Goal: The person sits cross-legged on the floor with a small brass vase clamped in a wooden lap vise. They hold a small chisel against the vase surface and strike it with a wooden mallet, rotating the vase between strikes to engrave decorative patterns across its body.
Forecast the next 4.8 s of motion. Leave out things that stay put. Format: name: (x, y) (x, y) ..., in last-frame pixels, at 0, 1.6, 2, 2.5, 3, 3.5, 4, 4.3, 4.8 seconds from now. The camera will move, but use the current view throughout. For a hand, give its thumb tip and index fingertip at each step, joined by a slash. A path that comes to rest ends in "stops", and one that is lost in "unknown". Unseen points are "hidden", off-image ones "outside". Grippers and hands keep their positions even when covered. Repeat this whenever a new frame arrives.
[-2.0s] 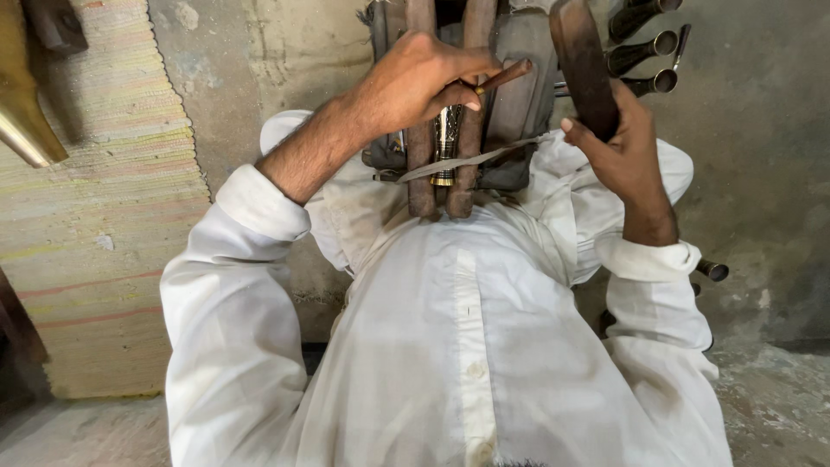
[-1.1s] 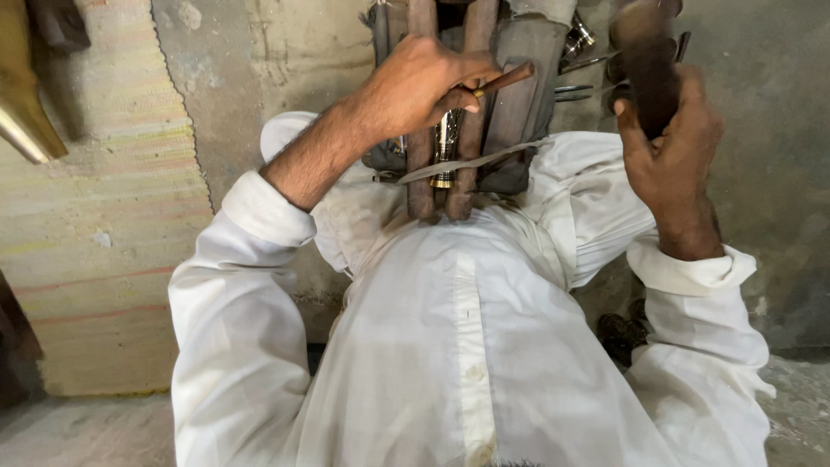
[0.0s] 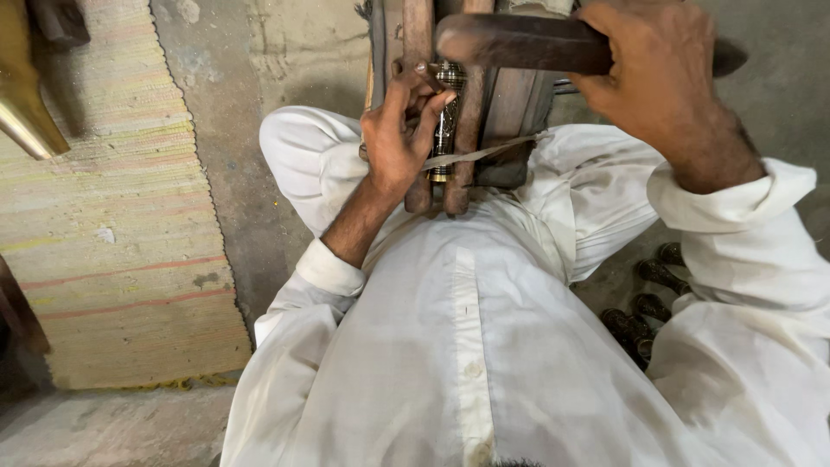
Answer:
small engraving chisel: (424, 71) (431, 75) (433, 72) (414, 73) (457, 85) (462, 95) (464, 85) (468, 83) (475, 92)
dark wooden mallet bar: (571, 45) (556, 2) (566, 4) (594, 23) (598, 35) (586, 57) (595, 48) (621, 44) (604, 58)
left hand: (446, 93)/(426, 68) (448, 93)/(424, 65) (448, 93)/(425, 68) (441, 88)/(418, 66) (461, 107)/(447, 81) (464, 109)/(451, 83) (464, 105)/(454, 77) (466, 105)/(457, 75) (471, 113)/(463, 88)
right hand: (566, 60)/(587, 38) (600, 1)/outside outside (607, 43)/(622, 18) (610, 53)/(612, 42) (638, 65)/(639, 60) (627, 62)/(635, 58) (627, 61)/(637, 55) (646, 74)/(652, 64)

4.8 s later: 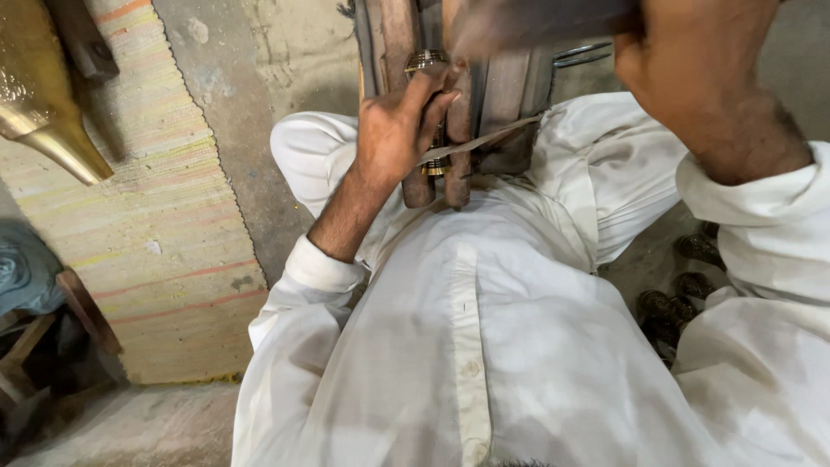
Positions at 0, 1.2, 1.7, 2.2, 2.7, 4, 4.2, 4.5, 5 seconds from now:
small engraving chisel: (453, 74) (372, 59) (440, 55) (441, 65) (440, 66) (441, 64) (439, 64) (446, 69) (407, 53)
dark wooden mallet bar: (590, 17) (439, 19) outside (572, 10) (586, 6) outside outside outside (603, 27)
small engraved black-and-brass vase: (436, 127) (438, 106) (428, 127) stops
left hand: (452, 96)/(439, 71) (399, 78)/(377, 41) (448, 88)/(430, 45) (443, 99)/(429, 56) (442, 98)/(427, 57) (442, 100)/(430, 55) (443, 101)/(431, 56) (445, 104)/(437, 61) (424, 81)/(413, 47)
right hand: (640, 28)/(643, 16) (434, 70)/(452, 31) (572, 22)/outside (573, 43)/outside (605, 24)/(615, 10) (618, 16)/outside (628, 19)/outside (640, 28)/(633, 6) (608, 54)/(605, 11)

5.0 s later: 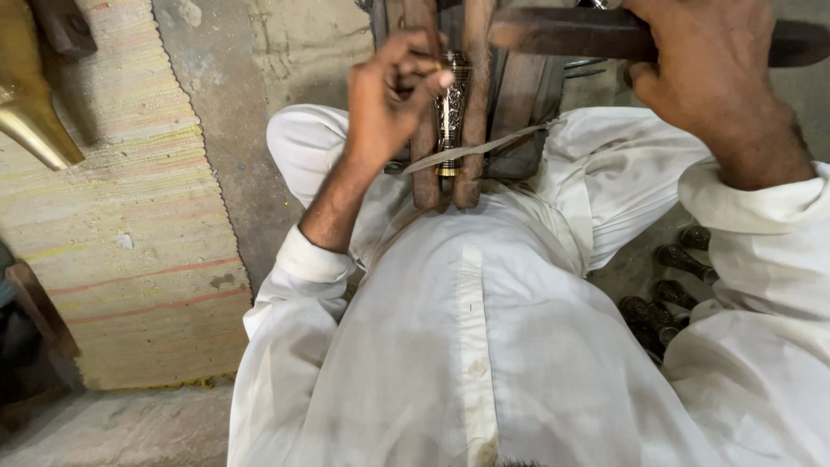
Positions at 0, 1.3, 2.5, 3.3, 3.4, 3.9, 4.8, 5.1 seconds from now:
small engraving chisel: (434, 45) (469, 80) (465, 78) (410, 59) (373, 55) (342, 91) (466, 42) (471, 40)
dark wooden mallet bar: (629, 35) (615, 36) (622, 32) (592, 66) (535, 43) (456, 48) (575, 47) (625, 10)
left hand: (449, 75)/(441, 40) (461, 103)/(464, 67) (451, 107)/(459, 69) (425, 81)/(416, 55) (401, 83)/(387, 54) (374, 109)/(355, 81) (467, 73)/(459, 28) (469, 74)/(460, 33)
right hand: (630, 62)/(633, 19) (628, 57)/(614, 19) (657, 51)/(635, 26) (585, 81)/(593, 46) (506, 85)/(532, 38) (415, 75)/(463, 43) (547, 85)/(551, 53) (592, 29)/(616, 10)

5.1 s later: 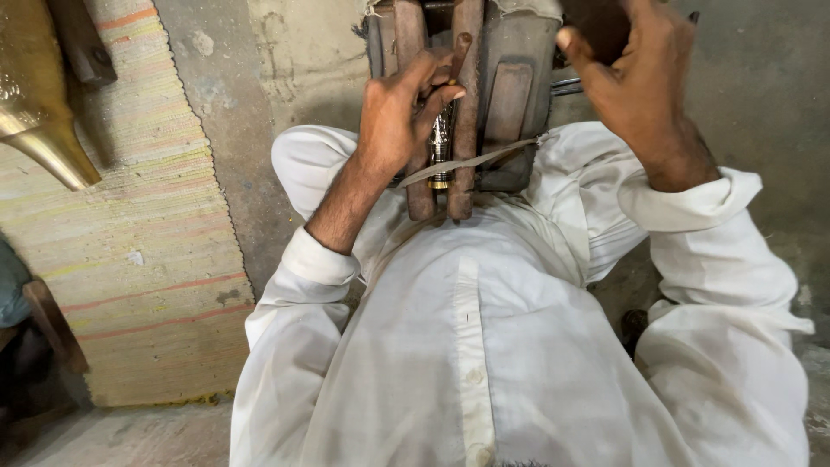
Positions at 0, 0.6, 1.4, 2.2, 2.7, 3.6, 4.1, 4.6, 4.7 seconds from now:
small engraving chisel: (459, 58) (457, 59) (459, 56) (459, 63) (460, 63) (452, 55) (366, 50) (356, 66) (365, 64)
dark wooden mallet bar: (603, 26) (603, 20) (631, 9) (605, 15) (607, 19) (614, 15) (477, 41) (445, 46) (450, 40)
left hand: (459, 90)/(449, 53) (459, 86)/(448, 46) (457, 91)/(447, 51) (456, 96)/(450, 58) (457, 94)/(450, 53) (454, 81)/(447, 37) (400, 69)/(382, 39) (391, 80)/(367, 52) (399, 78)/(374, 50)
right hand: (574, 45)/(595, 27) (610, 39)/(628, 16) (616, 22)/(629, 13) (636, 46)/(629, 17) (625, 42)/(617, 5) (638, 40)/(625, 2) (447, 86)/(474, 65) (428, 87)/(463, 56) (435, 84)/(467, 54)

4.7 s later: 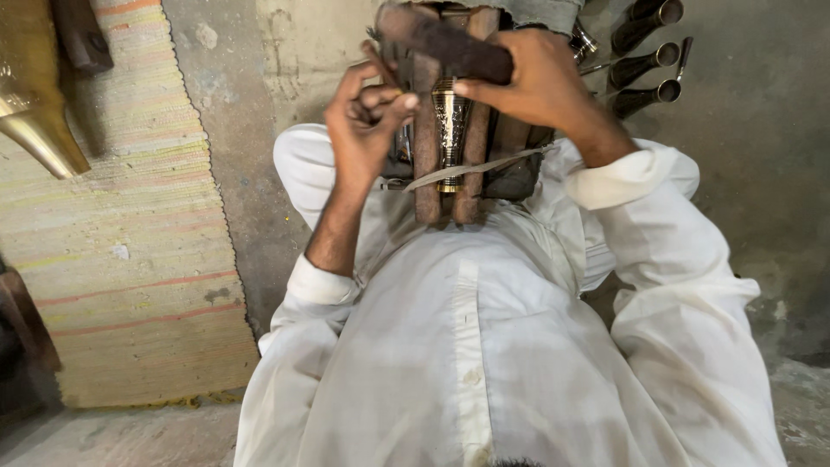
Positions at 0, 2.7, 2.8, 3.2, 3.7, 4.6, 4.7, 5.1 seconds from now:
small engraving chisel: (384, 70) (440, 70) (432, 71) (456, 75) (459, 73) (452, 70) (454, 69) (457, 75)
dark wooden mallet bar: (467, 52) (548, 4) (546, 9) (560, 11) (576, 14) (645, 1) (637, 5) (608, 18)
left hand: (416, 86)/(394, 57) (459, 83)/(434, 50) (457, 81)/(432, 50) (464, 94)/(452, 54) (466, 98)/(451, 57) (464, 93)/(449, 51) (464, 93)/(446, 50) (464, 95)/(453, 53)
right hand: (451, 93)/(482, 66) (625, 6)/(645, 0) (625, 6)/(645, 0) (612, 12)/(634, 16) (629, 6)/(637, 5) (650, 14)/(654, 13) (651, 22)/(649, 17) (621, 42)/(644, 24)

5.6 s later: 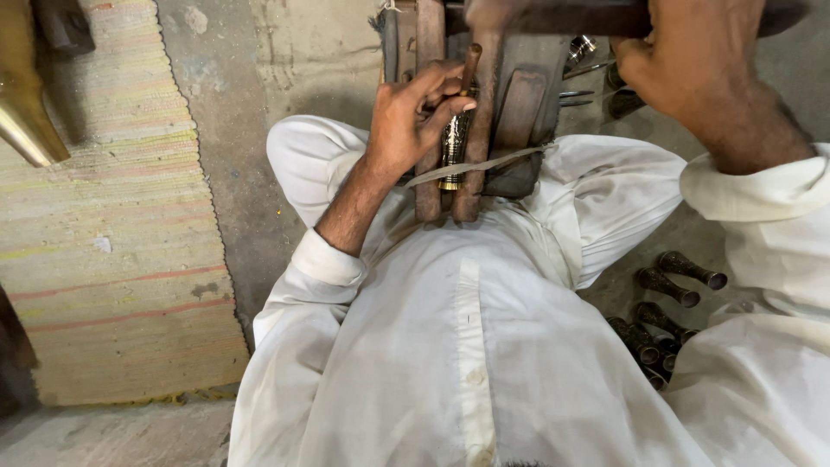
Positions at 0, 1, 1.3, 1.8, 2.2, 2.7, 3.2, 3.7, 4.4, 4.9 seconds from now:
small engraving chisel: (469, 71) (471, 75) (472, 70) (467, 65) (416, 50) (352, 84) (391, 82) (490, 101) (393, 98) (481, 106)
dark wooden mallet bar: (622, 17) (606, 19) (625, 7) (662, 4) (593, 22) (470, 49) (484, 55) (544, 89) (463, 63) (555, 77)
small engraved black-and-brass vase: (455, 135) (455, 135) (455, 135) (455, 135) (455, 135) (459, 129) (459, 127) (451, 155) (450, 131) (449, 146)
left hand: (474, 101)/(465, 57) (471, 102)/(465, 60) (469, 101)/(465, 61) (472, 89)/(466, 49) (441, 70)/(427, 37) (386, 96)/(366, 70) (419, 106)/(405, 73) (481, 124)/(484, 91) (412, 121)/(403, 92) (468, 132)/(475, 96)
right hand: (640, 39)/(650, 21) (631, 33)/(642, 13) (642, 40)/(661, 22) (659, 42)/(659, 16) (582, 66)/(598, 27) (444, 90)/(481, 65) (456, 88)/(491, 62) (511, 122)/(518, 103) (428, 94)/(472, 60) (539, 114)/(553, 90)

